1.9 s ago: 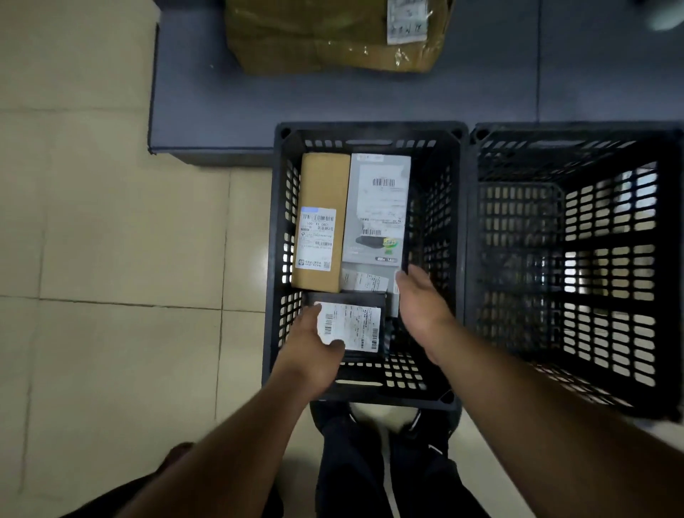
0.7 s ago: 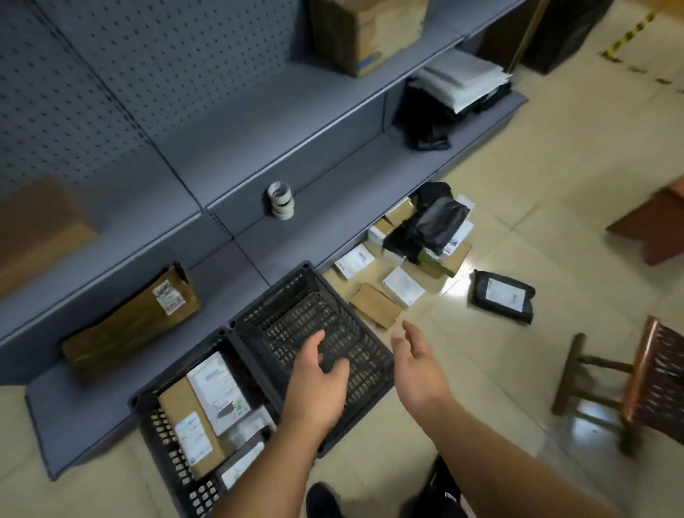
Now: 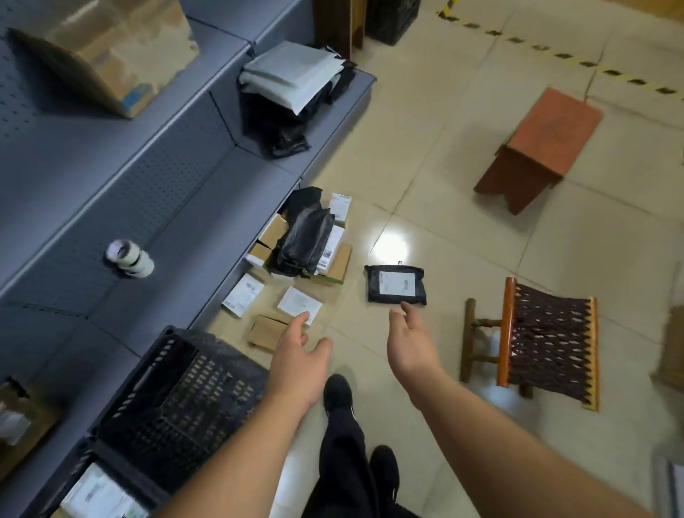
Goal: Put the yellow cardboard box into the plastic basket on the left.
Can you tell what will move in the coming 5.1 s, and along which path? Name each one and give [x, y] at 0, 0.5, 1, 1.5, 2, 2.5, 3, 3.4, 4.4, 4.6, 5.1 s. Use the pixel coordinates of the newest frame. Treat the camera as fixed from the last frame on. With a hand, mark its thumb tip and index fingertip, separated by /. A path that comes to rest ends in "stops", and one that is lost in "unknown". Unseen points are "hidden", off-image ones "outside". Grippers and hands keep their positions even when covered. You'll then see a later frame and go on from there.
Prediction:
yellow cardboard box with orange tape: [268, 334] [268, 334] [268, 334] [268, 334] [273, 333] [276, 334] [254, 307] [222, 299] [169, 498] outside outside
left hand: [326, 336]/[309, 307] [318, 266]/[308, 251] [253, 286]/[240, 286] [258, 317]/[249, 320] [271, 341]/[264, 349] [268, 339]/[268, 347] [244, 321]/[238, 315] [202, 327]/[210, 325] outside outside outside
right hand: [399, 309]/[406, 299] [369, 255]/[379, 254] [275, 250]/[278, 255] [268, 291]/[276, 300] [273, 317]/[280, 321] [273, 314]/[280, 320] [250, 279]/[259, 290] [229, 263]/[237, 279] [144, 460]/[151, 466] outside outside

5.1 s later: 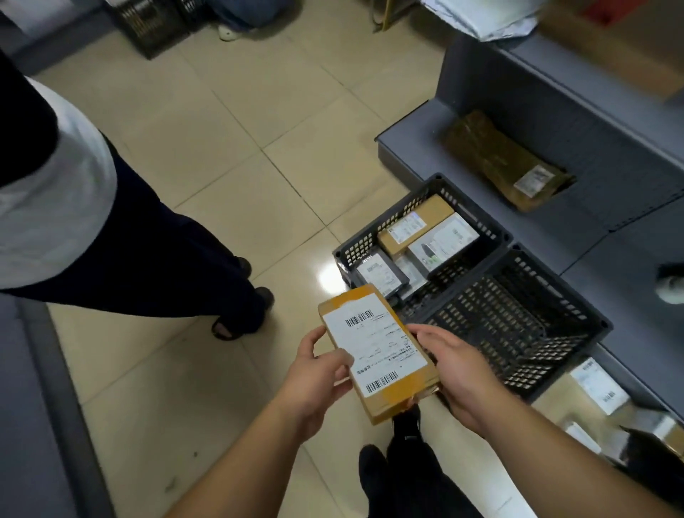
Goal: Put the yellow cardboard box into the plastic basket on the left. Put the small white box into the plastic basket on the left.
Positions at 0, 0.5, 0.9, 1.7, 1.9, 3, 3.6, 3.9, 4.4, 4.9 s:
yellow cardboard box with orange tape: [377, 351] [357, 293] [377, 271] [383, 277] [382, 282] [371, 277] [368, 271] stops
left hand: [351, 366]/[331, 329] [341, 282]/[309, 251] [344, 224]/[339, 226] [371, 246]/[370, 244] [374, 254]/[375, 247] [370, 262]/[368, 260] [414, 222]/[419, 217] [448, 219]/[453, 210] [531, 285]/[542, 275] outside
right hand: [422, 334]/[405, 328] [390, 256]/[377, 255] [420, 233]/[410, 232] [416, 272]/[417, 274] [408, 275]/[409, 280] [396, 278]/[401, 284] [463, 236]/[462, 239] [492, 237]/[493, 241] [595, 345]/[589, 345] outside

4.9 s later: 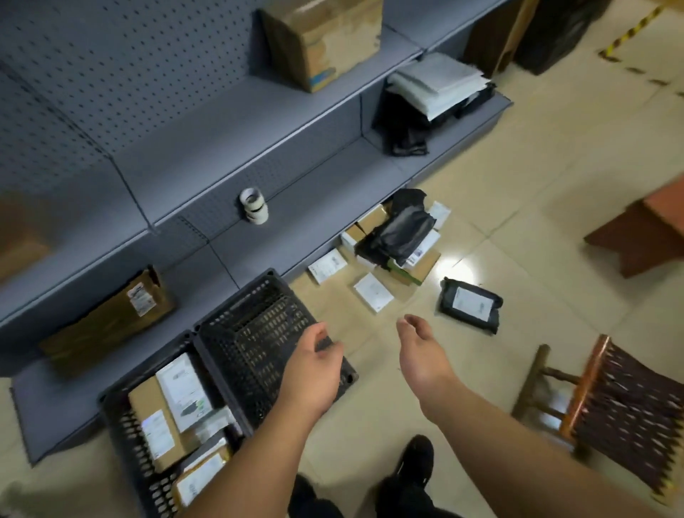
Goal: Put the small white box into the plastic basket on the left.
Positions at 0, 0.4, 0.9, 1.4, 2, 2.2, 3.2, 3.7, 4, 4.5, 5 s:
small white box: [373, 292] [373, 292] [373, 292] [373, 292] [373, 292] [373, 292] [367, 293] [359, 260] [343, 246] [311, 254] [291, 324]
left hand: [339, 337]/[328, 317] [425, 294]/[416, 280] [437, 234]/[431, 229] [382, 242]/[373, 244] [372, 287]/[365, 291] [365, 295]/[360, 297] [345, 292]/[353, 302] [336, 264]/[341, 267] [337, 260]/[331, 260] [317, 268]/[288, 269] [268, 365]/[266, 360]
right hand: [406, 319]/[407, 313] [493, 298]/[488, 302] [491, 239]/[484, 247] [408, 229]/[406, 240] [377, 274]/[382, 278] [381, 282]/[383, 279] [369, 269]/[370, 278] [365, 238]/[365, 250] [349, 225]/[344, 232] [330, 239]/[320, 234] [278, 292]/[272, 293]

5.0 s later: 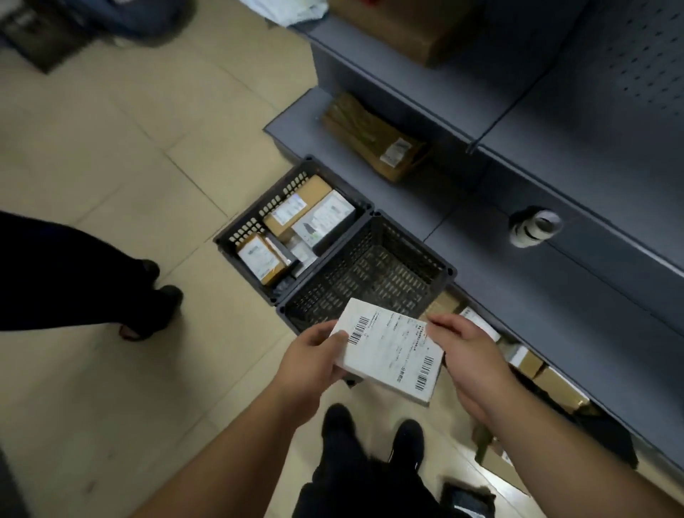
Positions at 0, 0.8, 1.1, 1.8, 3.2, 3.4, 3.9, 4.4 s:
small white box: [389, 350] [156, 330] [126, 304] [163, 218] [317, 192] stops
left hand: [341, 332]/[345, 326] [105, 351]/[106, 343] [77, 324]/[74, 320] [118, 214]/[125, 207] [301, 195]/[305, 186] [300, 201]/[306, 186] [275, 204]/[285, 192] [246, 190]/[256, 181]
right hand: [426, 325]/[423, 316] [169, 295]/[164, 299] [136, 269]/[125, 277] [184, 198]/[176, 203] [315, 193]/[319, 197] [316, 190]/[321, 197] [293, 211]/[296, 212] [270, 192]/[282, 192]

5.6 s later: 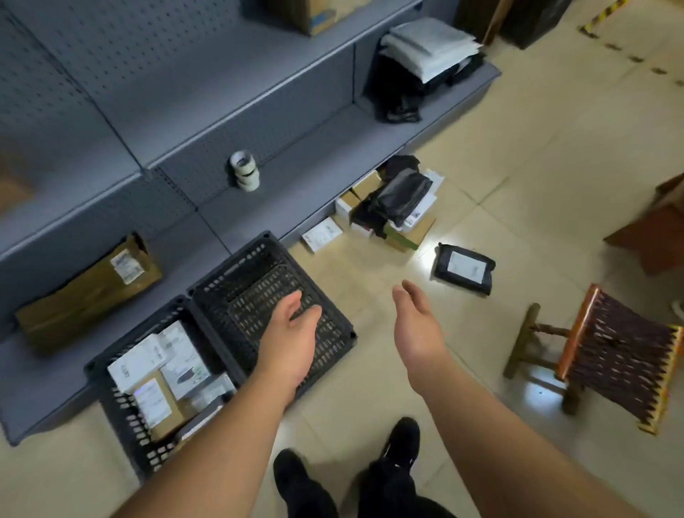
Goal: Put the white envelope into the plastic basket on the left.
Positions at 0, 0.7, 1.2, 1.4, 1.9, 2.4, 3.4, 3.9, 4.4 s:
white envelope with shipping label: [322, 234] [322, 234] [322, 234] [322, 234] [322, 234] [322, 234] [322, 232] [327, 227] [325, 192]
left hand: [316, 303]/[303, 287] [487, 229]/[470, 218] [485, 166]/[472, 162] [450, 156]/[438, 156] [373, 179]/[360, 184] [329, 217]/[319, 225] [317, 243]/[312, 244] [317, 235]/[313, 236] [307, 200]/[302, 206]
right hand: [402, 287]/[406, 278] [600, 243]/[593, 249] [578, 172]/[575, 182] [535, 151]/[532, 161] [413, 144]/[410, 153] [349, 190]/[350, 197] [337, 220]/[337, 222] [346, 213]/[342, 213] [341, 163]/[339, 180]

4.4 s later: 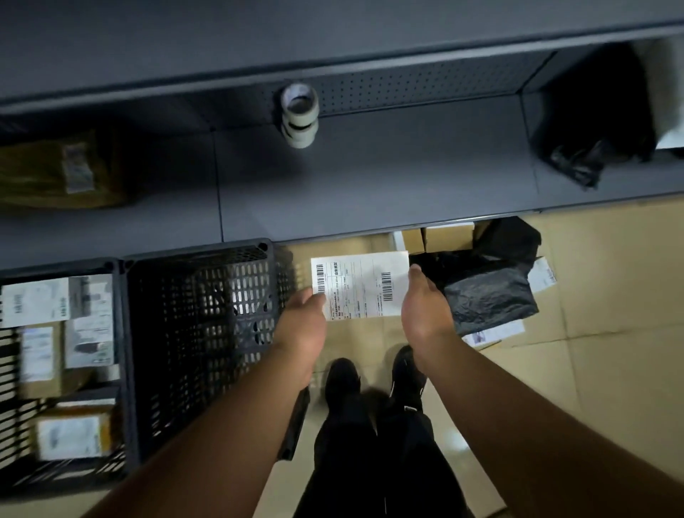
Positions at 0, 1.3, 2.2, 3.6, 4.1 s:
white envelope with shipping label: [360, 285] outside outside outside outside
left hand: [318, 293]/[310, 283] outside outside outside [23, 381]/[13, 354]
right hand: [415, 268]/[397, 276] outside outside outside/[13, 389] [35, 354]/[59, 351]

